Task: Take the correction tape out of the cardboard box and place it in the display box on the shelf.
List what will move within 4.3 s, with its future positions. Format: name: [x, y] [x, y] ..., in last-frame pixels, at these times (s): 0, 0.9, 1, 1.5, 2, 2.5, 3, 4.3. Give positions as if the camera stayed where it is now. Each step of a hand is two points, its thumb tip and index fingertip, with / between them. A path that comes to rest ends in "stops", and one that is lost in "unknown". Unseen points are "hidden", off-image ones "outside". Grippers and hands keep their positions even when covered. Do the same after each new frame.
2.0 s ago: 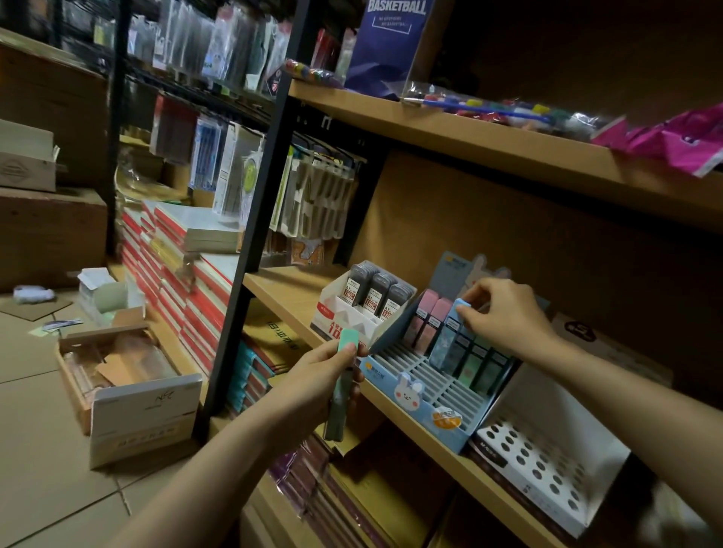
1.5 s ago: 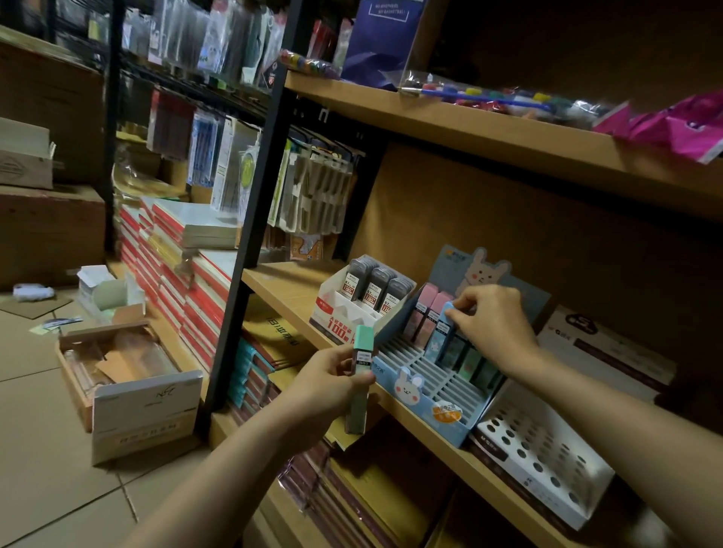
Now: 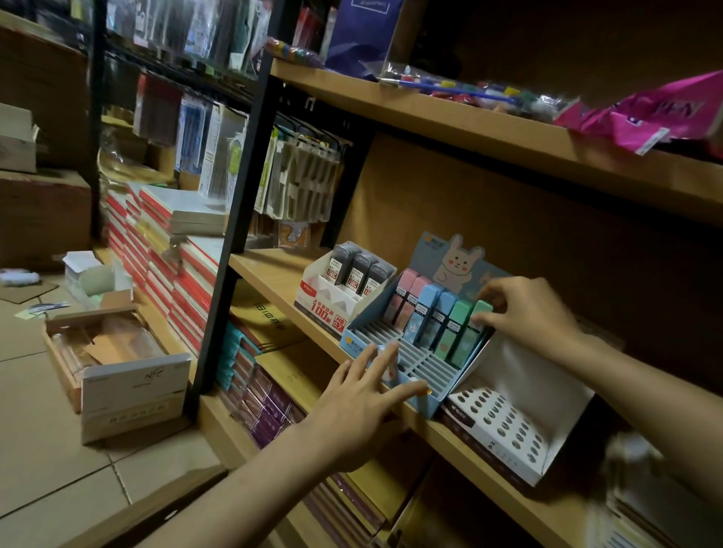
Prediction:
left hand: [407, 420]/[430, 374] [404, 422]/[430, 375] [404, 422]/[430, 375] outside outside outside outside outside
right hand: [469, 320]/[474, 300] [471, 314]/[474, 310] [472, 318]/[477, 313] outside outside outside outside outside

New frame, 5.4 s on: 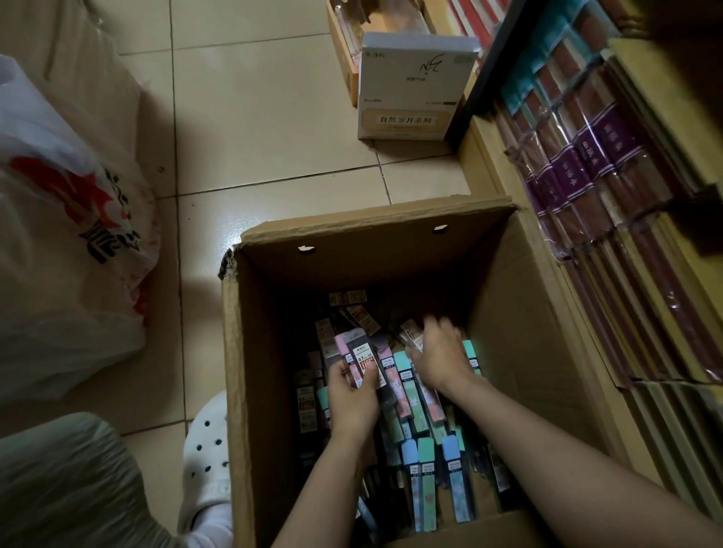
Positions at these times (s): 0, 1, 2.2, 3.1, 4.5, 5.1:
pink correction tape: [347, 355] [689, 244] hidden outside hidden hidden
dark gray labeled correction tape: [413, 337] outside hidden hidden hidden hidden
dark gray labeled correction tape: [366, 359] [709, 270] hidden outside hidden hidden
left hand: [373, 363]/[367, 359] outside unknown
right hand: [408, 346]/[421, 325] outside unknown

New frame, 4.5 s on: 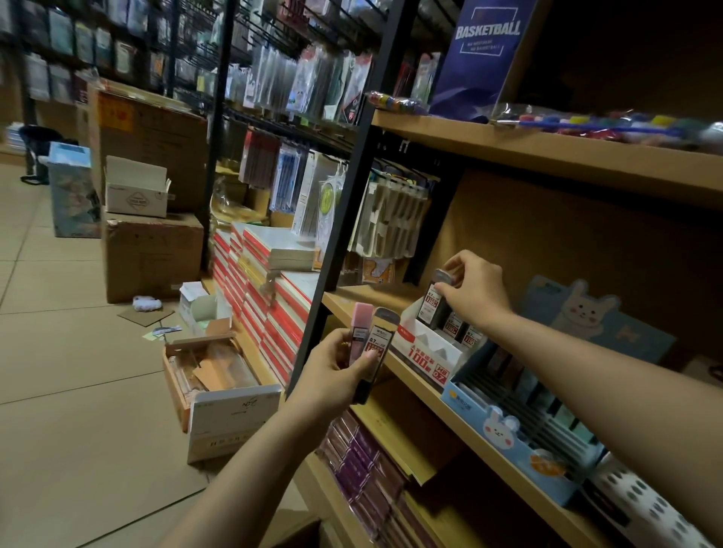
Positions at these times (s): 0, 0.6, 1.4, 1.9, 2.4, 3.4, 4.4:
pink correction tape: [359, 331] [386, 334] [379, 348] [445, 373] [528, 342] [506, 344] hidden
dark gray labeled correction tape: [375, 353] [401, 354] [450, 318] [454, 319] [458, 321] [458, 321] hidden
left hand: [372, 346]/[373, 327] [402, 352]/[405, 331] [383, 356]/[388, 346] [450, 379]/[451, 360] [488, 454]/[491, 398] [472, 460]/[489, 397] outside
right hand: [437, 281]/[445, 268] [402, 323]/[402, 311] [451, 300]/[455, 292] [449, 349]/[444, 337] [529, 320]/[539, 307] [506, 341]/[520, 305] outside

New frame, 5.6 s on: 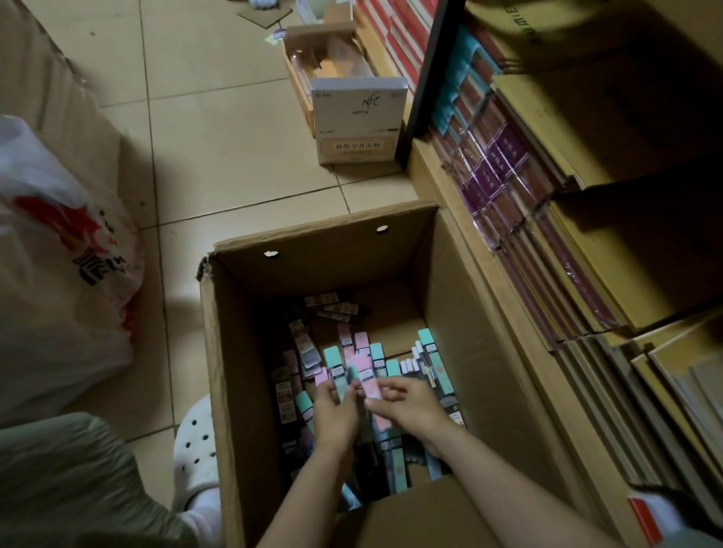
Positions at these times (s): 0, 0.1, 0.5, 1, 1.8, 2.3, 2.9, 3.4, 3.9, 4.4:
pink correction tape: [372, 392] [361, 388] [337, 389] [348, 390] [368, 386] [372, 391] [514, 255] outside outside outside
green correction tape: [337, 371] [334, 368] [318, 377] [328, 376] [342, 372] [346, 372] hidden hidden hidden hidden
green correction tape: hidden hidden [375, 361] [380, 385] [355, 379] [358, 377] [497, 206] outside outside outside
blue correction tape: [433, 463] [433, 463] [433, 463] [433, 463] [425, 442] [426, 442] [634, 294] hidden outside outside
left hand: [351, 385]/[350, 381] [353, 383]/[351, 379] [337, 391]/[327, 380] [346, 387]/[333, 374] [370, 397]/[361, 373] [375, 400]/[366, 373] [534, 258]/[554, 241] outside outside outside
right hand: [367, 406]/[370, 381] [358, 408]/[362, 377] [357, 426]/[356, 347] [370, 394]/[364, 350] [424, 416]/[415, 377] [418, 426]/[418, 409] [646, 230]/[700, 195] unknown

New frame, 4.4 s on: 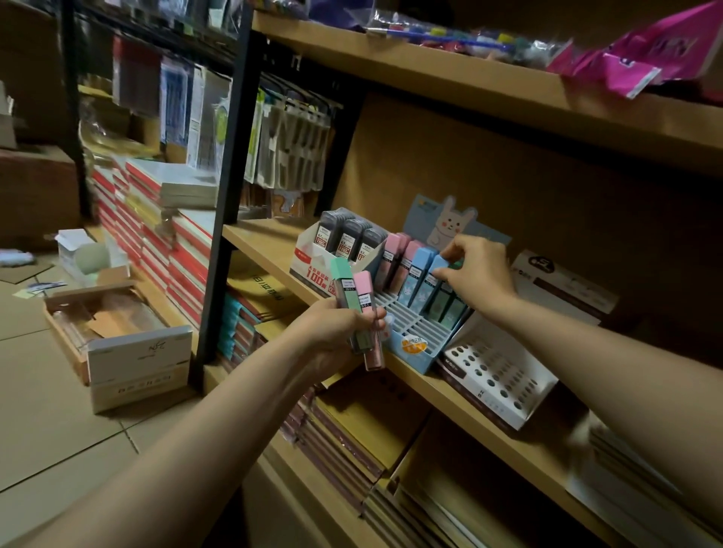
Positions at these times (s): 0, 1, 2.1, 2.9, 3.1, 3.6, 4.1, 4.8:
pink correction tape: [368, 319] [397, 276] [398, 268] stops
green correction tape: hidden [317, 276] [332, 283] [378, 298] [368, 299] [365, 311] [375, 315] [459, 278]
green correction tape: [349, 298] [327, 284] [343, 286] [402, 296] [452, 278] [450, 290] [442, 294] [442, 291]
left hand: [379, 321]/[378, 303] [344, 305]/[347, 290] [340, 297]/[334, 275] [391, 307]/[393, 290] [371, 310]/[378, 300] [372, 312]/[375, 301] [382, 317]/[380, 303] [419, 352]/[417, 300]
right hand: [435, 269]/[442, 256] [401, 247]/[410, 234] [402, 242]/[411, 240] [405, 283]/[410, 255] [456, 262]/[464, 239] [454, 270]/[464, 260] [444, 278]/[454, 269] [461, 258]/[469, 231]

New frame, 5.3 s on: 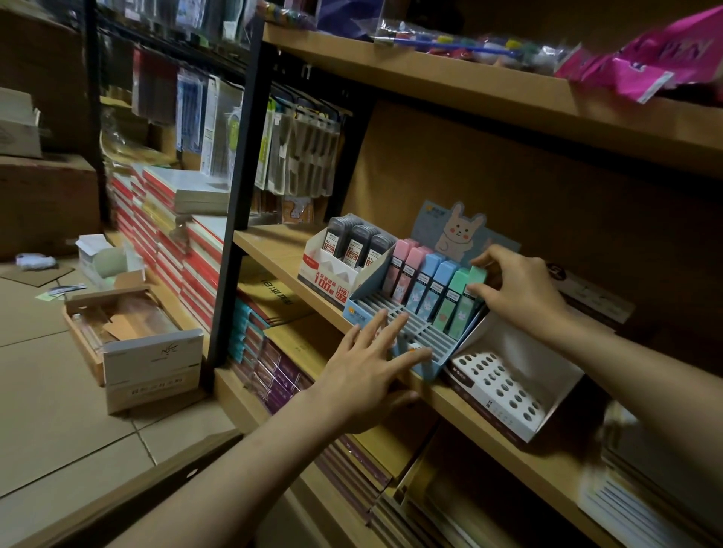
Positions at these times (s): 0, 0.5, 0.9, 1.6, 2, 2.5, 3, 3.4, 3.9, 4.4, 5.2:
left hand: [418, 390]/[435, 340] [415, 390]/[434, 341] [402, 401]/[427, 346] outside outside outside outside outside outside outside outside
right hand: [468, 286]/[471, 263] [469, 292]/[477, 274] [466, 288]/[473, 259] outside outside outside outside outside outside outside outside

